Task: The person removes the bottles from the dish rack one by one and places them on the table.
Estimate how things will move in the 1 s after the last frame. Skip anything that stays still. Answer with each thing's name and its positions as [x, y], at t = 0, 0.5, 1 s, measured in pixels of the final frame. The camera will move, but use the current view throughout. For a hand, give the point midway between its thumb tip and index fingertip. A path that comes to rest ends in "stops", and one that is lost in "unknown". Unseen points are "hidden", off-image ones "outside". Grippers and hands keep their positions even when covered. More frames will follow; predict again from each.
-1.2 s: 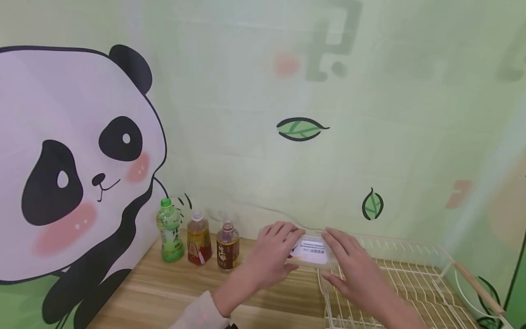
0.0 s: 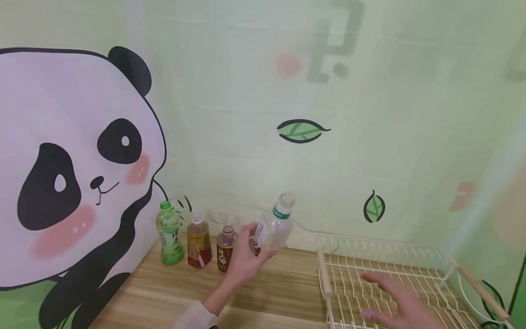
translucent white bottle with green neck band: [275, 226] [274, 238] hidden
right hand: [349, 281] [342, 298] unknown

